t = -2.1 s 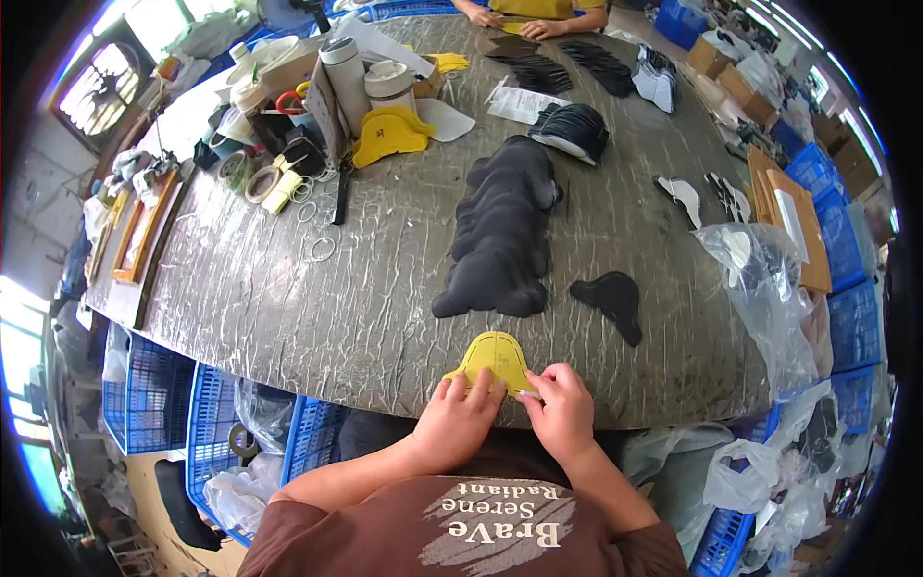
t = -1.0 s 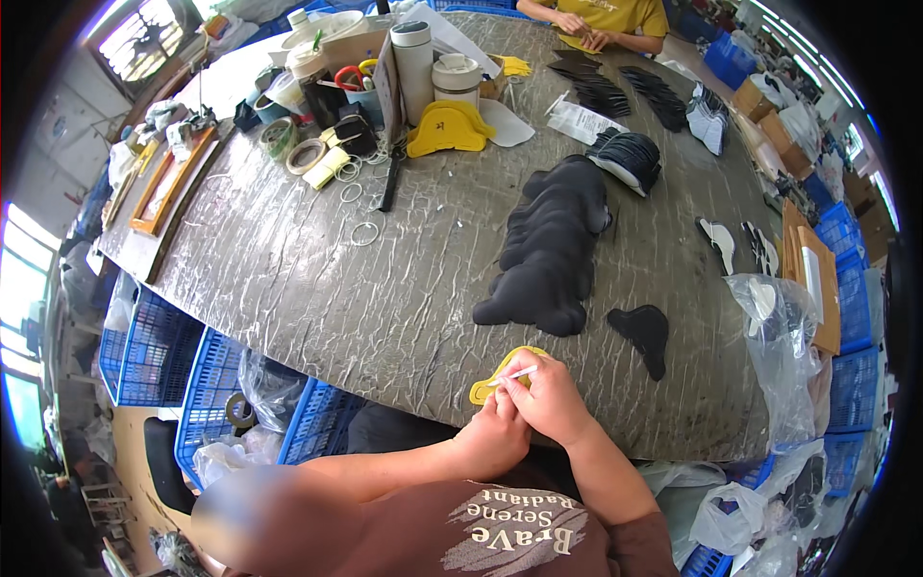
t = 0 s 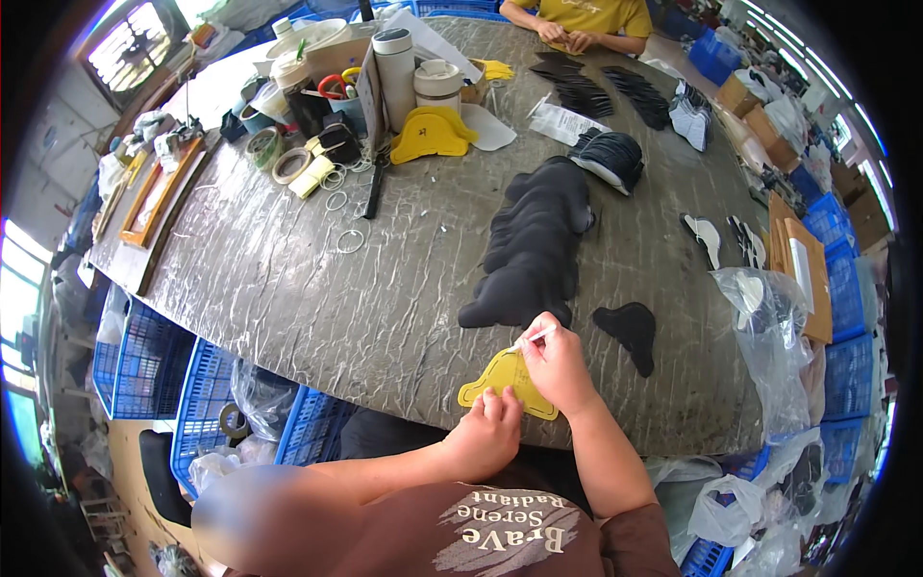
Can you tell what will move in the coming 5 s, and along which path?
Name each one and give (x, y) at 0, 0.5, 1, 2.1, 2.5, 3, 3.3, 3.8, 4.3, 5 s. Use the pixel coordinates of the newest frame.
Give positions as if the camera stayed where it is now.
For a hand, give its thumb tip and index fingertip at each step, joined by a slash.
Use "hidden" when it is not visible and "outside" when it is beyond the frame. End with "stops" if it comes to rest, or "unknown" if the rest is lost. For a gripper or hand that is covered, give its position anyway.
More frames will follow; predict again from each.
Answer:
white marking pen: (532, 339) (533, 343) (546, 345) (574, 412) (569, 430) (557, 416) (493, 402) (499, 408) (535, 392) (545, 397)
left hand: (506, 439)/(510, 403) (506, 440)/(508, 403) (504, 443)/(509, 401) (499, 443)/(506, 401) (500, 444)/(507, 400) (500, 383)/(505, 371) stops
right hand: (521, 339)/(528, 339) (519, 344)/(527, 343) (535, 343)/(542, 346) (564, 406)/(570, 408) (556, 427)/(567, 430) (542, 412)/(551, 413) (483, 403)/(490, 401) (483, 405)/(491, 406) (520, 393)/(527, 395) (528, 395)/(535, 397)

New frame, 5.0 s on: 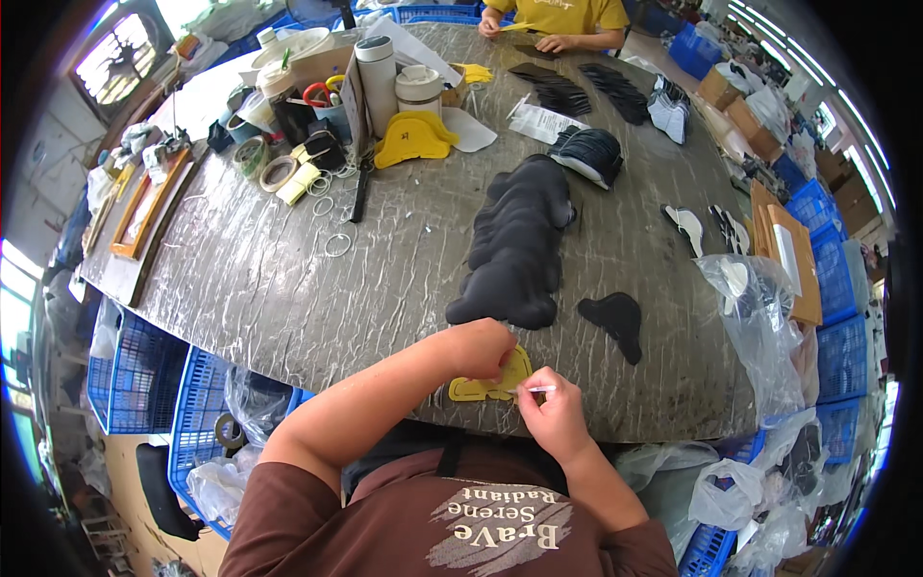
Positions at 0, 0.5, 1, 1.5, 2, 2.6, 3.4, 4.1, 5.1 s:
yellow tracing template: (499, 376) (504, 377) (505, 375) (416, 287) (424, 300) (417, 298) (422, 301) (424, 301) (475, 356)
white marking pen: (535, 389) (558, 402) (597, 384) (514, 334) (572, 332) (576, 321) (575, 350) (525, 315) (543, 380)
black fabric heel piece: hidden hidden hidden (494, 373) (524, 361) (537, 361) (528, 376) (615, 325) (615, 325)
left hand: (491, 380)/(492, 368) (492, 380)/(493, 367) (490, 368)/(497, 339) (400, 277)/(402, 271) (403, 286)/(410, 274) (398, 285)/(400, 277) (401, 285)/(404, 276) (402, 286)/(404, 278) (469, 333)/(465, 321)
right hand: (518, 389)/(526, 390) (541, 401)/(550, 404) (586, 377)/(588, 373) (512, 367)/(516, 340) (548, 353)/(550, 331) (561, 347)/(555, 324) (549, 376)/(554, 340) (515, 337)/(532, 314) (525, 393)/(539, 374)

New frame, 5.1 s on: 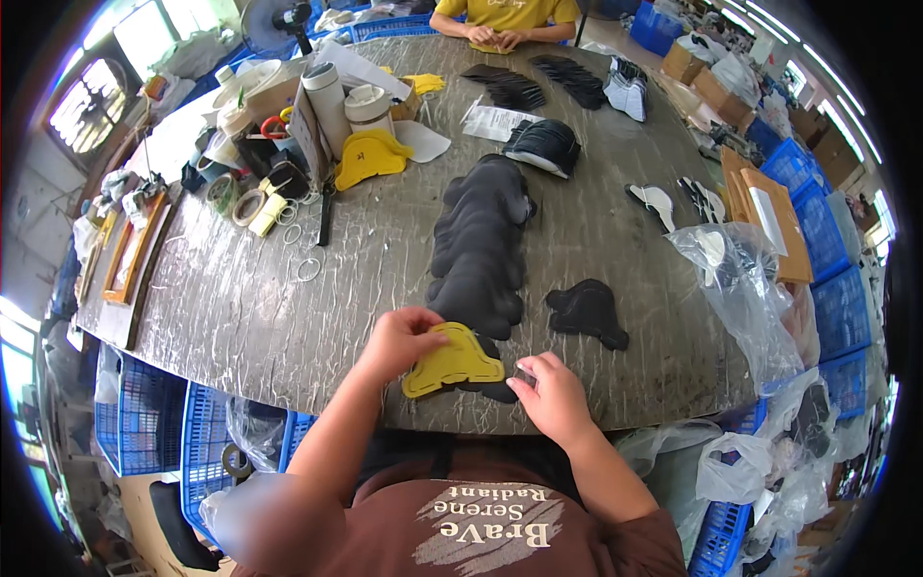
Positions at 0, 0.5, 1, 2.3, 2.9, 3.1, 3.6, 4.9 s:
yellow tracing template: (453, 361) (474, 374) (476, 372) (475, 371) (474, 373) (471, 373) (467, 369) (477, 374)
white marking pen: (522, 376) (505, 389) (509, 391) (510, 393) (514, 379) (503, 358) (458, 374) (487, 329)
left hand: (443, 339)/(439, 328) (444, 413)/(443, 386) (446, 405)/(448, 387) (445, 408)/(447, 388) (492, 447)/(488, 399) (488, 443)/(485, 399) (487, 440)/(483, 415) (487, 439)/(492, 397)
right hand: (506, 391)/(517, 371) (497, 407)/(509, 383) (501, 404)/(511, 383) (501, 405)/(509, 384) (508, 389)/(515, 377) (494, 350)/(500, 351) (449, 382)/(455, 378) (475, 334)/(481, 333)

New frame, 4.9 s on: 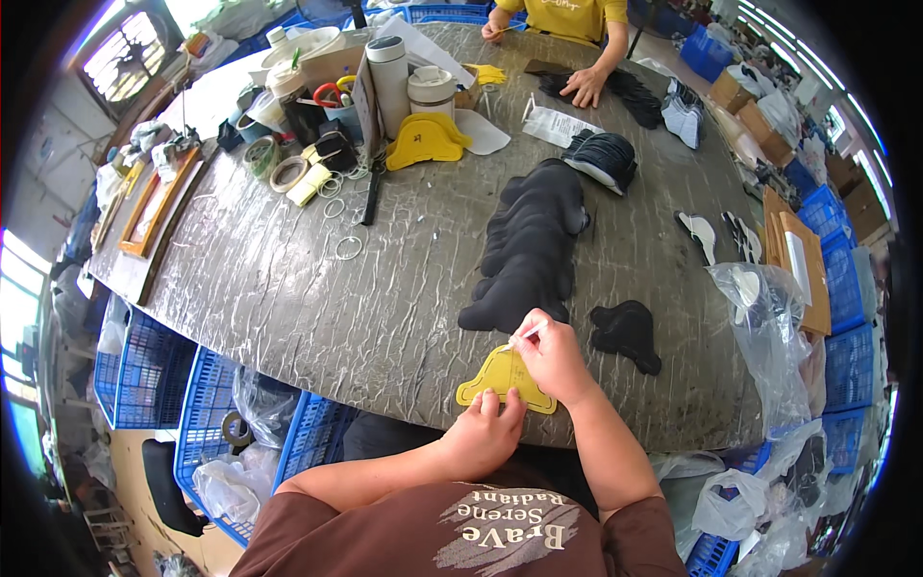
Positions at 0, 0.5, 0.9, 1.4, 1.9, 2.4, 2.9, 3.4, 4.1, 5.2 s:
white marking pen: (526, 335) (539, 338) (545, 342) (557, 380) (573, 423) (564, 418) (486, 402) (533, 391) (545, 395) (551, 405)
left hand: (506, 444)/(518, 403) (504, 444)/(517, 403) (504, 444)/(516, 403) (503, 441)/(515, 405) (500, 443)/(515, 405) (501, 374)/(505, 365) (504, 378)/(509, 368) (503, 380)/(506, 370) stops
right hand: (514, 338)/(520, 338) (527, 338)/(534, 339) (532, 341)/(540, 344) (551, 378)/(554, 378) (562, 418)/(569, 418) (545, 414)/(553, 415) (476, 403)/(482, 401) (516, 395)/(524, 395) (528, 396)/(537, 397) (537, 401)/(544, 402)

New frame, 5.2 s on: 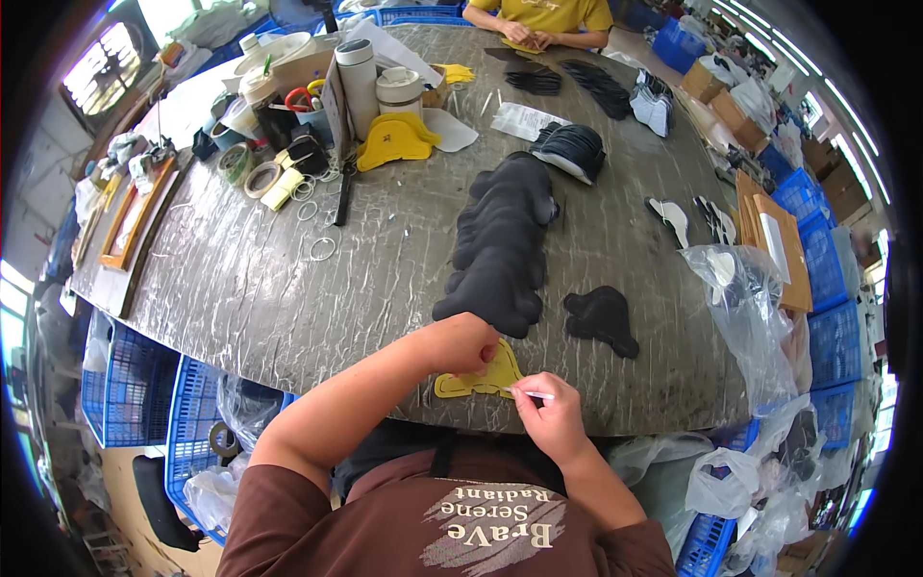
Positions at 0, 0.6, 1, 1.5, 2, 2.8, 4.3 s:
yellow tracing template: (487, 371) (489, 372) (486, 369) (422, 298) (426, 306) (454, 358) (476, 368)
white marking pen: (531, 394) (548, 398) (578, 361) hidden hidden hidden (512, 386)
black fabric heel piece: hidden hidden hidden (491, 378) (634, 318) (648, 333) (648, 333)
left hand: (477, 374)/(479, 364) (476, 375)/(478, 363) (477, 357)/(475, 333) (402, 284)/(403, 277) (406, 288)/(407, 281) (447, 335)/(443, 324) (443, 402)/(445, 380)
right hand: (516, 391)/(523, 391) (533, 396)/(541, 398) (570, 358)/(568, 355) (492, 363)/(494, 340) (613, 314)/(624, 294) (535, 377)/(553, 352) (502, 405)/(513, 383)

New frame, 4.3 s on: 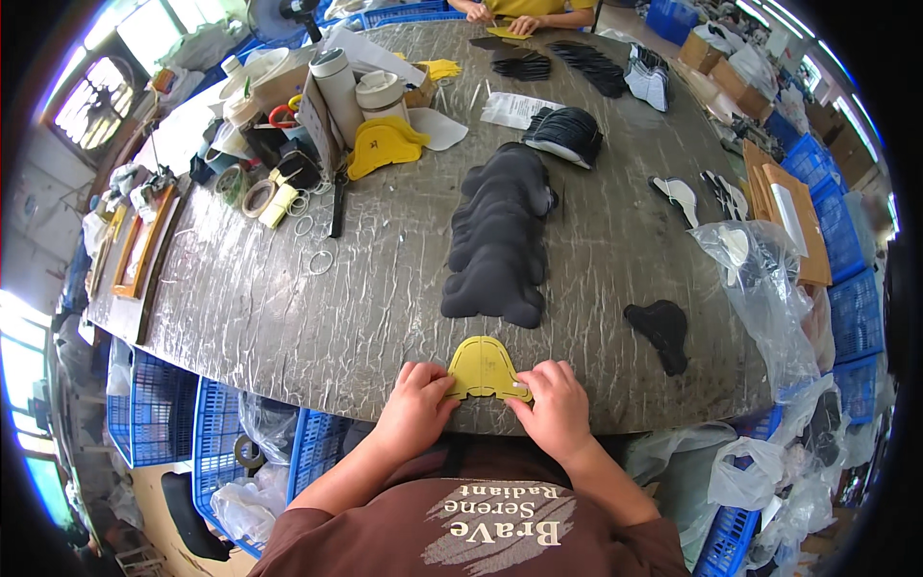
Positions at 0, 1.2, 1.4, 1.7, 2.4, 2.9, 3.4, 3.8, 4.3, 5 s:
white marking pen: (521, 384) (523, 387) (523, 387) (523, 388) (513, 359) (465, 371) (478, 352) (478, 344) (496, 325) (509, 331)
left hand: (451, 404)/(452, 382) (453, 409)/(458, 394) (453, 409)/(459, 393) (453, 410)/(459, 392) (496, 433)/(482, 398) (500, 440)/(484, 408) (499, 439)/(484, 399) stops

